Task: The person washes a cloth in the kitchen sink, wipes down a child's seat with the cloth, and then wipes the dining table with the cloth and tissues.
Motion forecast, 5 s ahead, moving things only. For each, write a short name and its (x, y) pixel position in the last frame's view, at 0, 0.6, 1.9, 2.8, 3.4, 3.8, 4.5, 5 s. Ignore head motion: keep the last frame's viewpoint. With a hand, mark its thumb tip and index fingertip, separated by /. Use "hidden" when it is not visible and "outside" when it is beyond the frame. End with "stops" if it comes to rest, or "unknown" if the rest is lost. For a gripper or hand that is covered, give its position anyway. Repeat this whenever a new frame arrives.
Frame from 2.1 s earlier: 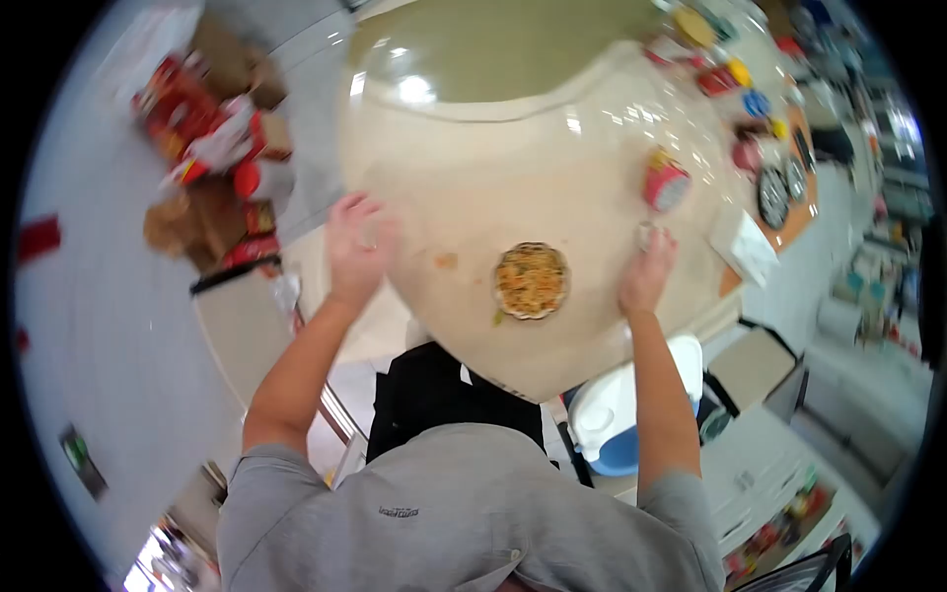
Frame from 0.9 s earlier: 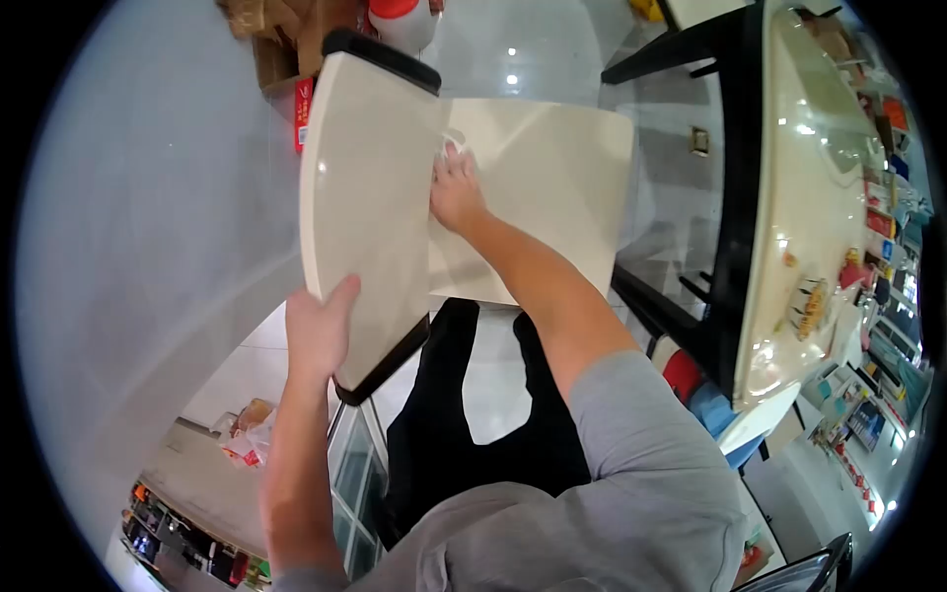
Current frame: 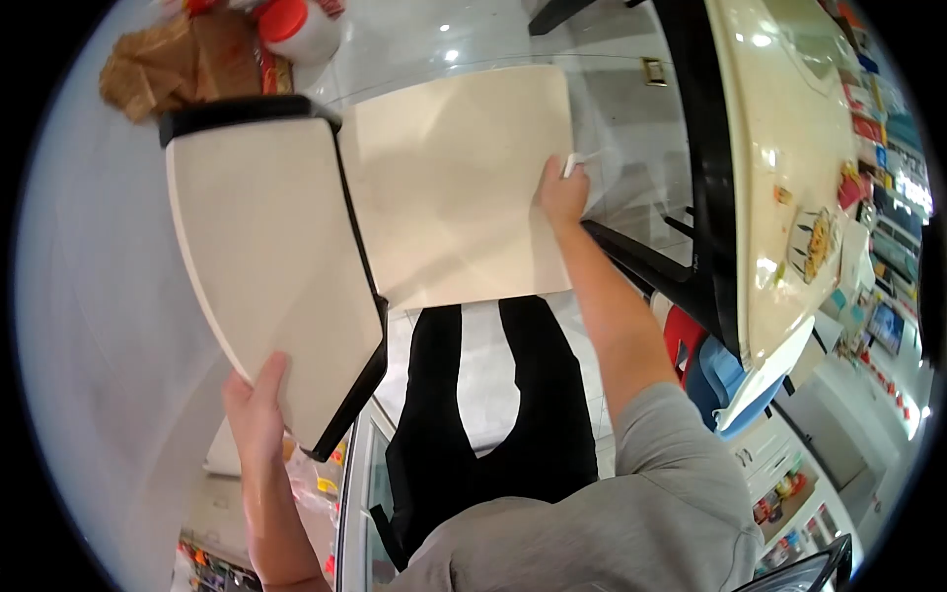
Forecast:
cream chair with black frame: (370, 229) (316, 243) (478, 167) (478, 167) (478, 167) (478, 167) hidden hidden
beige wiping cloth: (833, 240) (833, 240) (833, 240) (834, 228) (837, 168) (834, 153) (828, 127) (828, 127)
crumpled white tissue: (573, 163) (490, 171) (806, 12) outside outside stops
large clear jar with gold lid: (868, 93) (868, 93) (868, 93) (868, 93) (868, 93) (868, 93) (880, 147) (890, 194)
left hand: (278, 354)/(278, 343) (182, 380)/(187, 378) unknown
right hand: (543, 156)/(569, 155) (463, 189)/(473, 182) (898, 277)/(896, 258) (839, 224)/(844, 229) (849, 157)/(850, 162) (868, 82)/(888, 127) (885, 131)/(894, 178) (888, 170)/(899, 223)

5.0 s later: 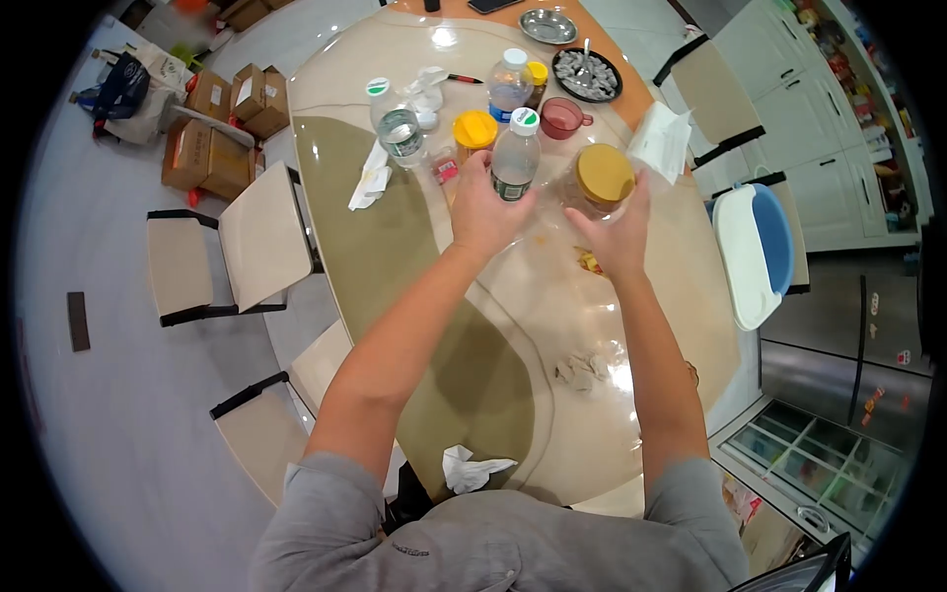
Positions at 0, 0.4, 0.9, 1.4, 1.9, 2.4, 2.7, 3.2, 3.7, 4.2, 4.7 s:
white tissue with yellow stain: (370, 178) (370, 178) (370, 178) (370, 178) (391, 189) (403, 270) stops
green-label water bottle: (513, 155) (510, 140) (546, 158) (559, 174) (547, 147) stops
green-label water bottle: (395, 124) (395, 112) (485, 143) (503, 165) stops
small clear jar with pink label: (445, 167) (445, 167) (445, 167) (445, 167) (445, 167) (445, 167) (444, 169) (445, 110) hidden hidden hidden
left hand: (525, 187)/(486, 158) (418, 124)/(379, 110) (501, 169)/(462, 128) (466, 178)/(434, 147) (389, 213)/(389, 193) (400, 161)/(390, 147) (448, 179)/(426, 155) (453, 131)/(440, 93) (424, 125)/(428, 102) (412, 221)/(391, 183) (367, 280)/(348, 238)
right hand: (573, 211)/(644, 171) (495, 182)/(555, 118) (517, 177)/(583, 131) (531, 189)/(604, 143) (541, 311)/(580, 266) (565, 390)/(575, 363) stops

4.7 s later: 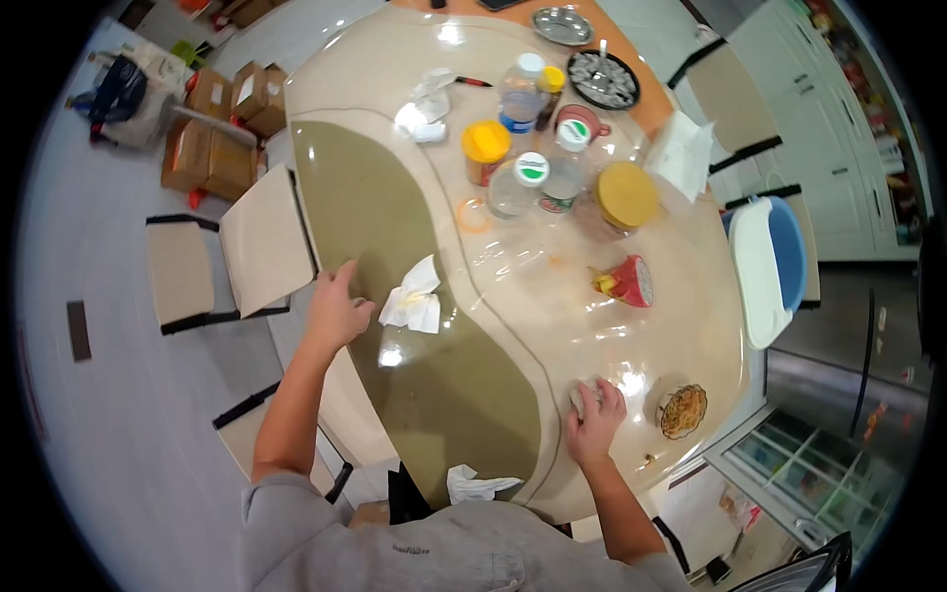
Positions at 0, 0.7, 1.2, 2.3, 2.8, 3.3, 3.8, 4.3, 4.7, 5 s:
beige wiping cloth: (587, 395) (592, 398) (589, 397) hidden (363, 199) (355, 168) (339, 100) (395, 345) (397, 191) (484, 365)
crumpled white tissue: (432, 93) (432, 93) (432, 93) (422, 105) (341, 264) (327, 388) (333, 423) (332, 417) (327, 455) (343, 460)
white earbud case: (428, 132) (428, 132) (428, 132) (436, 140) (331, 283) (316, 412) (322, 449) (318, 444) (313, 475) (326, 480)
left hand: (368, 301)/(348, 257) (662, 224)/(643, 172) (446, 153)/(429, 133) (428, 148)/(430, 125) (335, 290)/(325, 275) (322, 419)/(311, 406) (330, 459)/(316, 446) (324, 453)/(313, 438) (320, 484)/(312, 470) (328, 494)/(323, 470)
right hand: (577, 412)/(584, 386) (577, 412)/(583, 389) (578, 414)/(582, 389) (574, 404)/(584, 379) (378, 215)/(369, 182) (375, 187)/(358, 170) (348, 110)/(338, 98) (415, 341)/(380, 343) (418, 209)/(396, 202) (501, 362)/(477, 359)

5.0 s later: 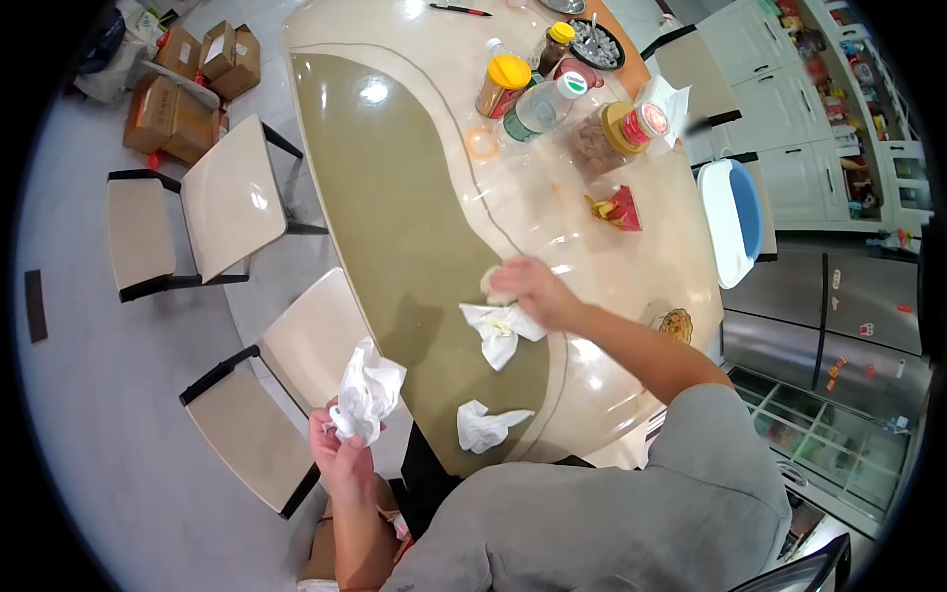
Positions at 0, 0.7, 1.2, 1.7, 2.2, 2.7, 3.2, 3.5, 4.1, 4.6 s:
beige wiping cloth: (497, 284) (465, 242) (477, 345) (493, 357) (505, 357) (505, 357) (505, 357) (505, 357) (498, 356) (550, 317)
crumpled white tissue: (487, 426) (487, 426) (487, 426) (487, 426) (487, 426) (487, 426) (487, 426) (487, 426) (487, 426) (507, 442)
crumpled white tissue: (368, 388) (417, 424) (407, 311) (432, 106) (353, 158) (352, 156) (355, 161) (445, 244) (419, 462) (503, 457)
small pink drink bottle with straw: outside outside outside outside outside outside outside (589, 264) (402, 464) (510, 458)
white earbud case: (343, 422) (375, 430) (405, 322) (445, 136) (463, 109) stops
left hand: (352, 436)/(338, 410) (369, 452)/(377, 419) (425, 338)/(402, 321) (459, 141)/(439, 129) (376, 187)/(368, 186) (375, 190)/(366, 185) (380, 186)/(369, 187) (418, 245)/(426, 239) (409, 454)/(409, 436) (497, 468)/(496, 449)
right hand: (517, 278)/(495, 274) (495, 254)/(469, 246) (499, 360)/(474, 359) (515, 376)/(494, 367) (605, 28)/(601, 23) (506, 5)/(504, 2) outside (610, 313)/(619, 280) (518, 393)/(522, 369) (557, 347)/(564, 324)

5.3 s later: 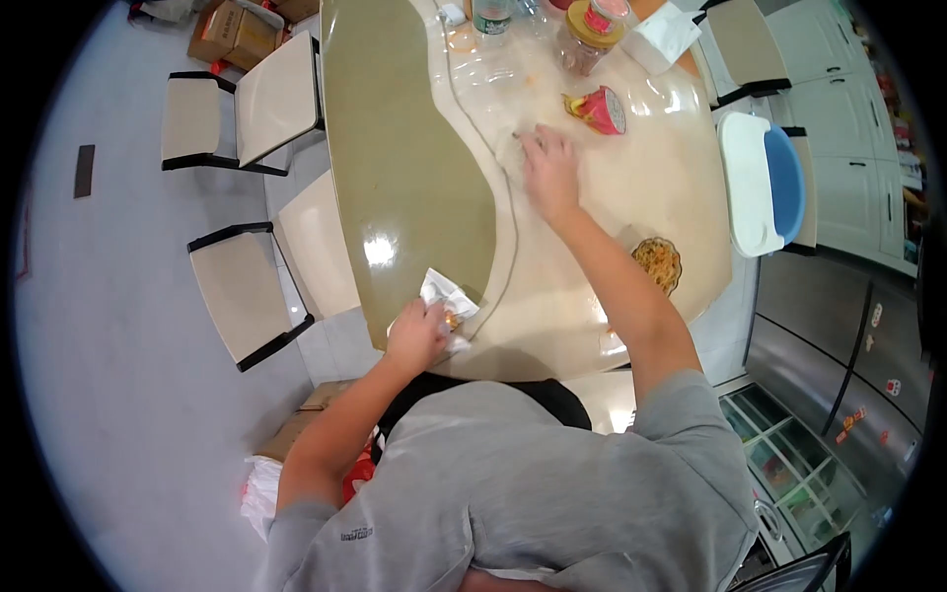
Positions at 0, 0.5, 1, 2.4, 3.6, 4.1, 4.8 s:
beige wiping cloth: (527, 144) (385, 77) (420, 318) (511, 277) (542, 219) (569, 275) (437, 125)
crumpled white tissue: (448, 337) (392, 330) (343, 375) (269, 356) (282, 350) (280, 365) (283, 356)
white tissue with yellow stain: (447, 297) (433, 369) (389, 413) (299, 409) (306, 409) (293, 424) (302, 418)
crumpled white tissue: (426, 320) (381, 322) (330, 370) (254, 361) (271, 346) (275, 373) (278, 350)
small pink drink bottle with straw: (442, 320) (379, 364) (339, 413) (259, 389) (269, 379) (267, 397) (275, 385)
left hand: (439, 335)/(440, 310) (392, 364)/(387, 337) (340, 412)/(340, 376) (260, 400)/(266, 362) (260, 375)/(278, 355) (272, 406)/(284, 381) (266, 373)/(289, 357)
right hand: (523, 165)/(522, 137) (389, 90)/(374, 76) (441, 329)/(410, 322) (495, 296)/(495, 275) (515, 233)/(530, 212) (552, 290)/(555, 271) (427, 149)/(428, 125)

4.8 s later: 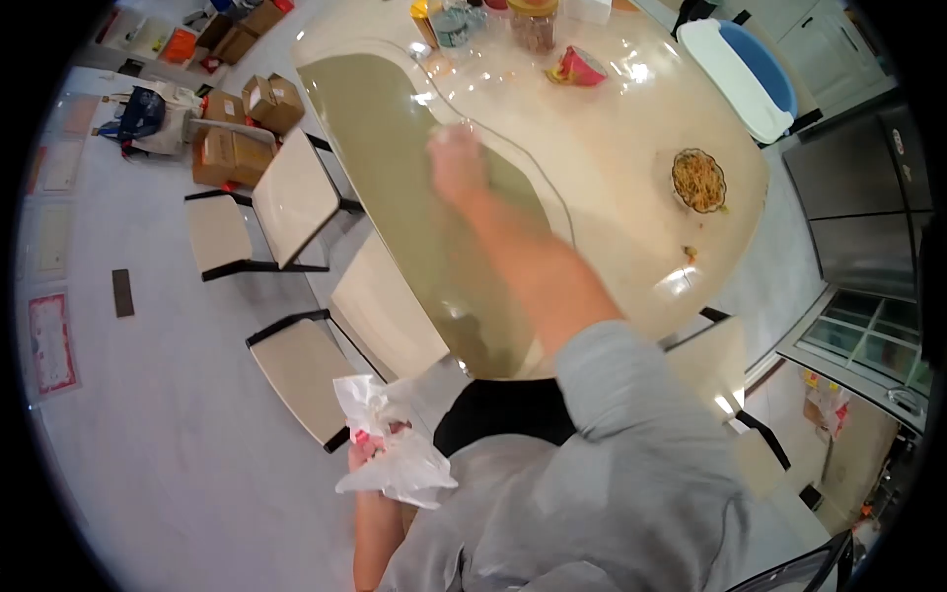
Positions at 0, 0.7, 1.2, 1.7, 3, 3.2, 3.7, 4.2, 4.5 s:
beige wiping cloth: (448, 139) (587, 323) (640, 287) (671, 272) (667, 271) (726, 199) (765, 123) (664, 141) (678, 112)
crumpled white tissue: (368, 408) (410, 402) (489, 309) (508, 292) (493, 329) (556, 314) (759, 299) (738, 320) (731, 335)
white tissue with yellow stain: (404, 469) (415, 463) (525, 359) (561, 302) (542, 335) (596, 312) (776, 293) (760, 300) (754, 307)
crumpled white tissue: (361, 400) (403, 392) (486, 299) (501, 286) (480, 325) (543, 310) (754, 299) (731, 324) (725, 341)
small pink drink bottle with straw: (365, 440) (390, 429) (486, 347) (517, 329) (511, 369) (583, 358) (783, 323) (768, 335) (764, 346)
glass bowl of noodles: (698, 181) (698, 181) (698, 181) (694, 178) (519, 190) stops
left hand: (353, 427)/(375, 406) (392, 436)/(419, 410) (491, 332)/(488, 313) (520, 316)/(509, 312) (501, 361)/(486, 340) (569, 348)/(561, 348) (778, 319)/(761, 312) (760, 337)/(746, 338) (759, 347)/(737, 346)
right hand: (449, 161)/(440, 140) (592, 341)/(579, 325) (650, 296)/(639, 277) (696, 201)/(714, 138) (639, 261)/(631, 247) (696, 175)/(686, 172) (752, 155)/(746, 126) (660, 174)/(643, 153) (671, 132)/(660, 125)

